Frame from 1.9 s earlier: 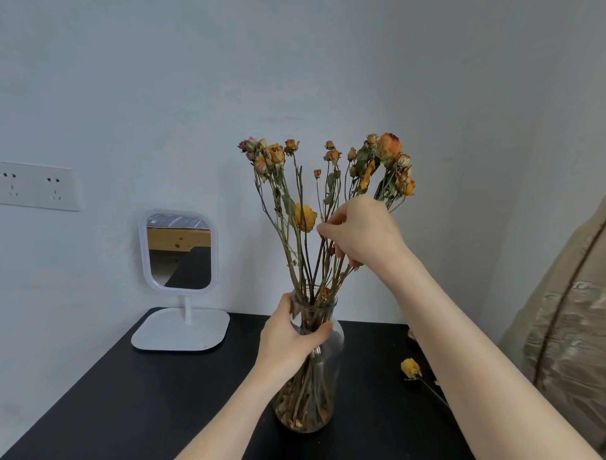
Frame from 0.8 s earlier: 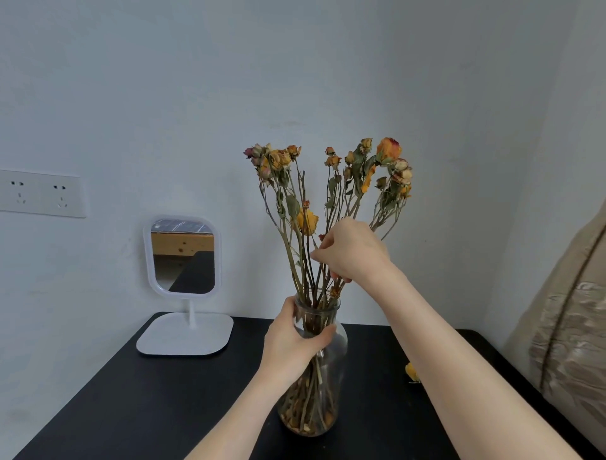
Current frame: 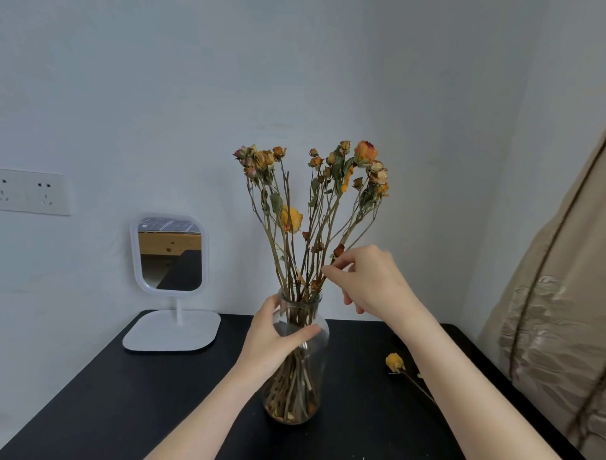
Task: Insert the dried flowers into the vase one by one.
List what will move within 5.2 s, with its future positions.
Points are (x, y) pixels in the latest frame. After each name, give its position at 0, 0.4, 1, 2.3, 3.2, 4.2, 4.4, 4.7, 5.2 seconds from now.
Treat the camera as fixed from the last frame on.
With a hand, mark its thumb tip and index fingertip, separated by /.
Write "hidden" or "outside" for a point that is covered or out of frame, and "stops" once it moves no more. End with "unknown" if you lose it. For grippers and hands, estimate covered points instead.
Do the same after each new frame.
dried yellow-orange rose: (424, 392) (424, 392) (464, 424) (427, 384) (298, 202) (307, 268) (311, 288) (306, 294) (300, 305)
dried sprig with pale buds: hidden (475, 431) (475, 431) (455, 366) (384, 311) (384, 312) (383, 313) (383, 314) (386, 317)
left hand: (321, 323)/(295, 290) (337, 405)/(331, 396) (442, 397)/(428, 414) (426, 349)/(426, 349) (296, 200)/(301, 202) (304, 248)/(305, 249) (307, 265)/(307, 266) (305, 264)/(303, 265) (302, 267)/(297, 264)
right hand: (323, 263)/(327, 270) (417, 342)/(416, 354) (474, 414)/(480, 421) (448, 336)/(445, 342) (382, 277)/(379, 286) (382, 281)/(380, 288) (381, 282)/(379, 290) stops

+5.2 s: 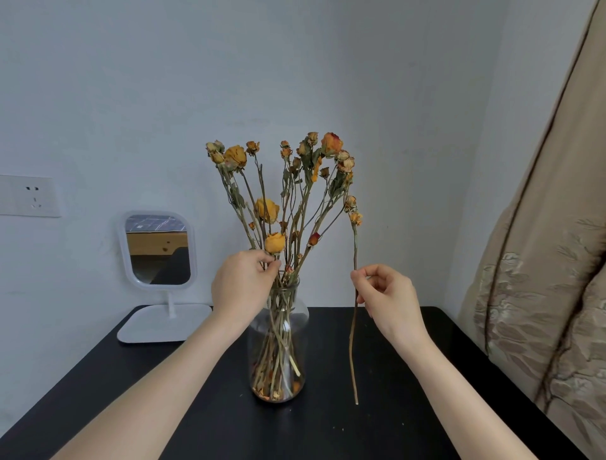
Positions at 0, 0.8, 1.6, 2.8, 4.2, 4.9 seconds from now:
clear glass vase: (278, 343) (278, 343) (279, 349) (289, 357) (299, 362) (291, 358)
dried yellow-orange rose: (277, 289) (277, 295) (286, 293) (305, 286) stops
dried sprig with pale buds: (356, 297) (352, 300) (369, 217) (342, 227) (313, 279) (307, 284)
left hand: (278, 254)/(274, 252) (281, 274)/(281, 270) (302, 300)/(278, 275) (317, 310)/(301, 289) (326, 304)/(297, 284) (320, 310)/(296, 287)
right hand: (352, 268)/(350, 274) (350, 273)/(348, 280) (369, 207)/(362, 215) (341, 224)/(337, 229) (311, 265)/(315, 271) (308, 277)/(311, 277)

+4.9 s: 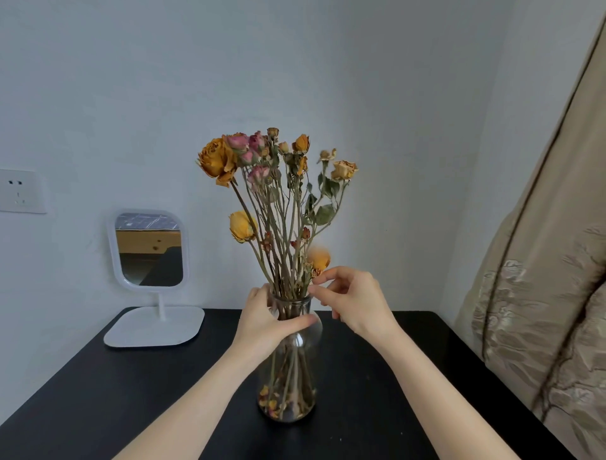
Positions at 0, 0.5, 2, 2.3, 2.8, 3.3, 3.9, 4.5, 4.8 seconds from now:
clear glass vase: (289, 365) (282, 361) (278, 364) (282, 366) (281, 365) (280, 367) (278, 368) stops
dried yellow-orange rose: (308, 289) (296, 293) (280, 299) stops
dried sprig with pale buds: (308, 289) (290, 281) (268, 284) stops
long-stemmed dried tan rose: (406, 342) (406, 342) (406, 342) (449, 390) (437, 364) (407, 249) (367, 128) (306, 184) (293, 216)
left hand: (319, 316)/(295, 291) (298, 315)/(279, 288) (287, 327)/(266, 292) (303, 313)/(279, 289) stops
right hand: (308, 282)/(312, 282) (326, 313)/(329, 306) (385, 355)/(399, 343) (428, 378)/(449, 374) (425, 354)/(432, 363) (400, 225)/(393, 242) (364, 130)/(350, 146) (297, 191)/(292, 210) (284, 228)/(286, 243)

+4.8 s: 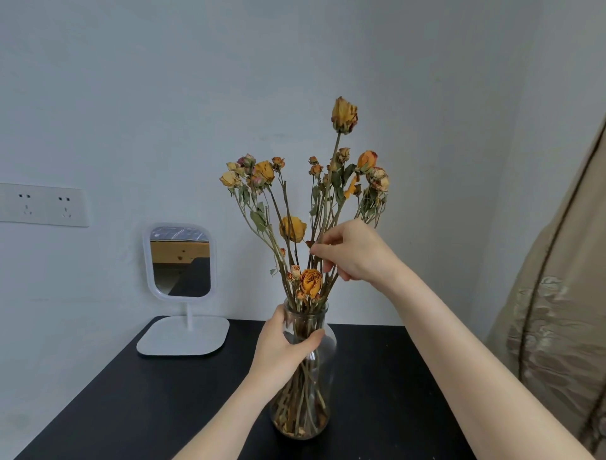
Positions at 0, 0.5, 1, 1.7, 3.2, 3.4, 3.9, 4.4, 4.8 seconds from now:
long-stemmed dried tan rose: (323, 232) (306, 235) (304, 246) (300, 256) (295, 260) (295, 260) (295, 260) (293, 256) (290, 255)
left hand: (325, 327)/(301, 302) (325, 327)/(303, 304) (325, 326)/(301, 302) (327, 327)/(303, 299) (288, 290)/(293, 285) (288, 290)/(292, 286) (301, 302)/(291, 290) (311, 296)/(301, 281) (307, 294)/(295, 278)
right hand: (312, 243)/(314, 258) (303, 229)/(299, 243) (293, 223)/(295, 241) (294, 237)/(299, 245) (330, 293)/(333, 280) (339, 302)/(326, 293) (327, 276)/(319, 279) (331, 285)/(317, 279) (328, 293)/(314, 276)

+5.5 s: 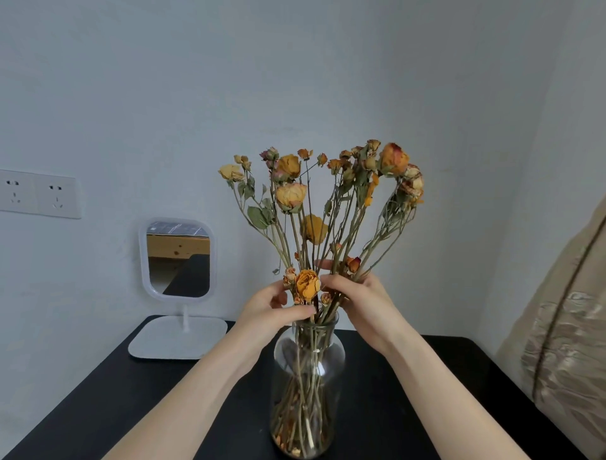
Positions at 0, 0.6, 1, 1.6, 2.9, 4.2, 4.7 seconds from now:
clear glass vase: (307, 389) (307, 389) (307, 389) (307, 389) (307, 386) (313, 319) (311, 317)
bunch of dried flowers: (324, 237) (325, 238) (328, 238) (325, 236) (322, 235) (326, 213) (320, 214)
dried yellow-orange rose: (309, 318) (306, 319) (302, 319) (306, 316) (307, 314) (317, 273) (311, 272)
dried sprig with pale buds: (295, 297) (293, 296) (290, 295) (292, 295) (295, 299) (307, 263) (302, 260)
long-stemmed dried tan rose: (300, 258) (299, 259) (300, 259) (299, 256) (301, 256) (312, 231) (306, 231)
left hand: (316, 307)/(305, 283) (321, 305)/(313, 286) (318, 301)/(309, 283) (324, 302)/(317, 286) (325, 422)/(298, 339) (326, 338)/(300, 295) (325, 337)/(299, 296)
right hand: (320, 278)/(314, 268) (319, 277)/(310, 265) (322, 276)/(313, 265) (318, 277)/(317, 276) (293, 342)/(306, 306) (305, 286)/(313, 271) (303, 285)/(309, 270)

